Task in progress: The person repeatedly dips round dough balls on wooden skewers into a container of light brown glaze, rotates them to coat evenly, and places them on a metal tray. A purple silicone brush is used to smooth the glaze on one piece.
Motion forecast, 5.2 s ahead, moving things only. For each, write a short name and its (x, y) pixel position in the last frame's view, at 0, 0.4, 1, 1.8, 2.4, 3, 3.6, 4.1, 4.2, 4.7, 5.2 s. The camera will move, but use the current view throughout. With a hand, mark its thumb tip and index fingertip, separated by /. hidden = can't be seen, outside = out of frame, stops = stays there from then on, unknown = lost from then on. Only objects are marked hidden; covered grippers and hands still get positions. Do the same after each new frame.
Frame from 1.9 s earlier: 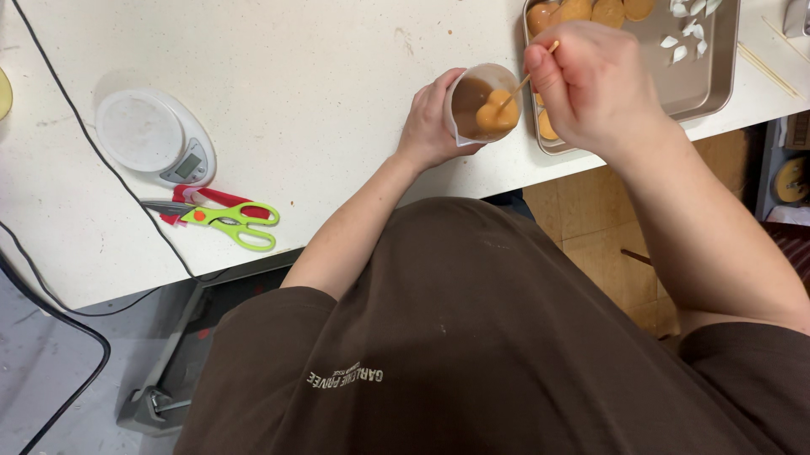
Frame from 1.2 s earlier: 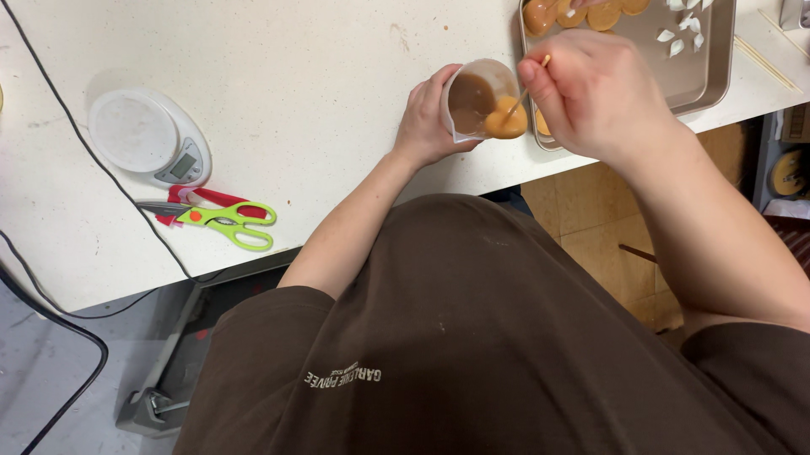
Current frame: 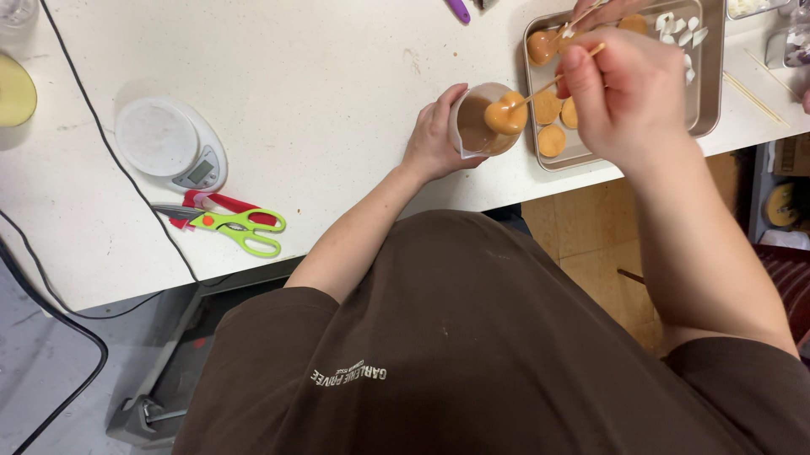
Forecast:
wooden skewer with glazed heart-shaped dough: (511, 110) (505, 115) (529, 103) (510, 112) (509, 117) (494, 121) (501, 119) (506, 114) stops
left hand: (486, 160)/(465, 85) (485, 160)/(466, 88) (485, 159)/(467, 91) (486, 161)/(468, 92) (487, 160)/(467, 92) (486, 160)/(468, 92) (472, 177)/(454, 74) (490, 160)/(481, 112) (498, 164)/(490, 113) (506, 167)/(496, 117) (507, 168)/(500, 112)
right hand: (577, 49)/(572, 71) (583, 74)/(571, 95) (659, 45)/(629, 73) (604, 73)/(589, 93) (593, 62)/(579, 89) (564, 85)/(559, 100) (580, 74)/(569, 90) (582, 63)/(572, 83) stops

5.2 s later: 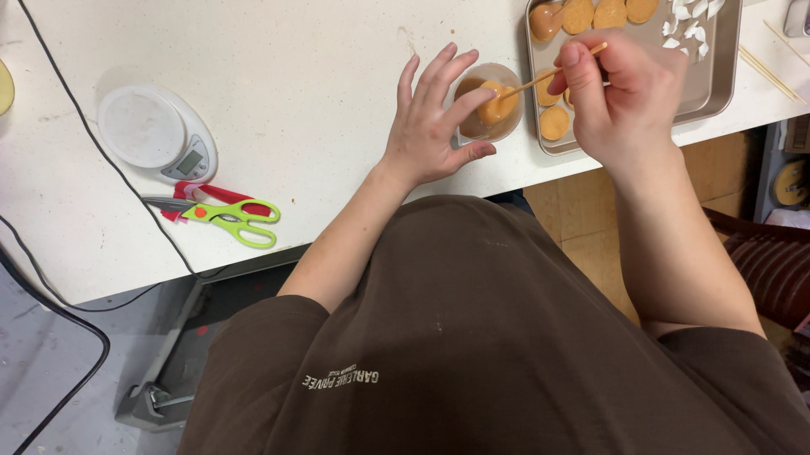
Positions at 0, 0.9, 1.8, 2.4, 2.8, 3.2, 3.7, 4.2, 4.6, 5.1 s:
wooden skewer with glazed heart-shaped dough: (501, 99) (498, 99) (478, 115) (485, 102) (498, 103) (497, 106) (499, 107) (497, 113) (495, 112) (477, 135)
left hand: (500, 153)/(493, 94) (434, 88)/(426, 87) (474, 175)/(451, 64) (484, 147)/(456, 59) (481, 150)/(463, 57) (480, 163)/(454, 62) (482, 152)/(461, 77) (481, 153)/(457, 74) (480, 147)/(449, 73) (481, 146)/(441, 75)
right hand: (576, 42)/(565, 65) (573, 45)/(562, 67) (489, 121)/(492, 115) (548, 86)/(548, 100) (588, 50)/(579, 72) (581, 64)/(571, 85) (592, 49)/(578, 75) (600, 60)/(582, 83) (591, 54)/(584, 78) (522, 82)/(527, 96)

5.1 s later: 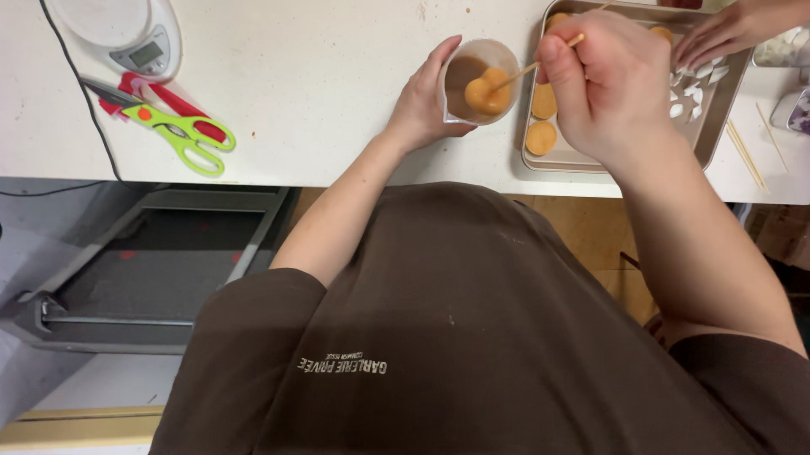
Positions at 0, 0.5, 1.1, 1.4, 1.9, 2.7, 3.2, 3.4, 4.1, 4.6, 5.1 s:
wooden skewer with glazed heart-shaped dough: (492, 90) (494, 92) (498, 101) (505, 109) (522, 128) (520, 72) (507, 79) (511, 78) (544, 70) (586, 53) (498, 60)
right hand: (558, 40)/(555, 60) (541, 32)/(540, 53) (529, 35)/(538, 52) (539, 50)/(550, 65) (541, 67)/(578, 86) (598, 25)/(592, 54) (554, 37)/(554, 50) (553, 37)/(558, 50) (592, 34)/(594, 46) (669, 26)/(668, 49) (596, 73)/(595, 82)

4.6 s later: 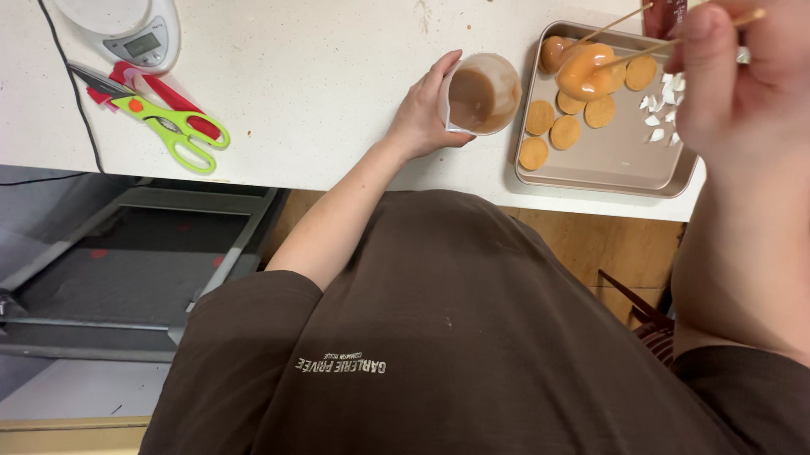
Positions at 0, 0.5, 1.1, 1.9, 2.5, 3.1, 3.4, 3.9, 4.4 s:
wooden skewer with glazed heart-shaped dough: (592, 71) (510, 72) (506, 79) (486, 96) (475, 105) (500, 89) (494, 92) (469, 104) (473, 98)
right hand: (673, 50)/(669, 72) (605, 90)/(602, 98) (613, 162)/(601, 150) (565, 98)/(561, 117) (489, 96)/(493, 96) (605, 49)/(591, 71) (598, 57)/(581, 74) (502, 81)/(506, 88) (489, 92)/(494, 92)

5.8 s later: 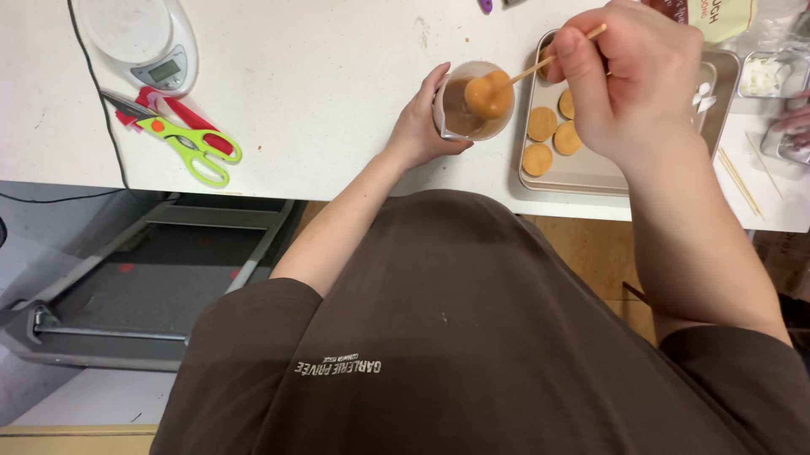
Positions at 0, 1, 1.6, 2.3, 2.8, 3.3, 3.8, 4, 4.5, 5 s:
wooden skewer with glazed heart-shaped dough: (494, 92) (496, 100) (498, 108) (499, 106) (530, 104) (519, 86) (504, 100) (503, 99) (514, 100) (543, 83)
right hand: (579, 28)/(569, 55) (548, 57)/(550, 77) (518, 58)/(531, 67) (509, 72)/(524, 79) (560, 74)/(572, 81) (595, 50)/(610, 57) (550, 60)/(571, 66) (537, 64)/(554, 69) (539, 70)/(556, 77) (595, 50)/(612, 61)

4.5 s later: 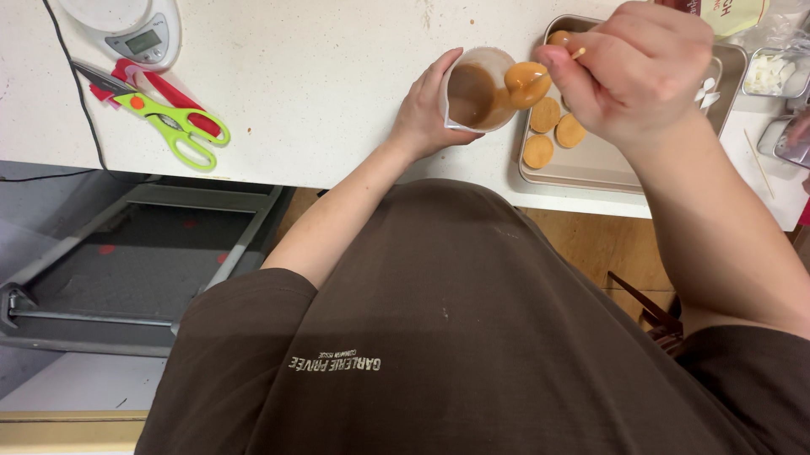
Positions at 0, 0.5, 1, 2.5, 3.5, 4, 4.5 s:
wooden skewer with glazed heart-shaped dough: (530, 83) (561, 66) (522, 80) (536, 113) (514, 99) (544, 107) (582, 85)
right hand: (560, 52)/(577, 60) (621, 32)/(637, 44) (654, 36)/(649, 48) (576, 61)/(592, 64) (544, 63)/(560, 67) (580, 60)/(590, 68) (671, 41)/(682, 53)

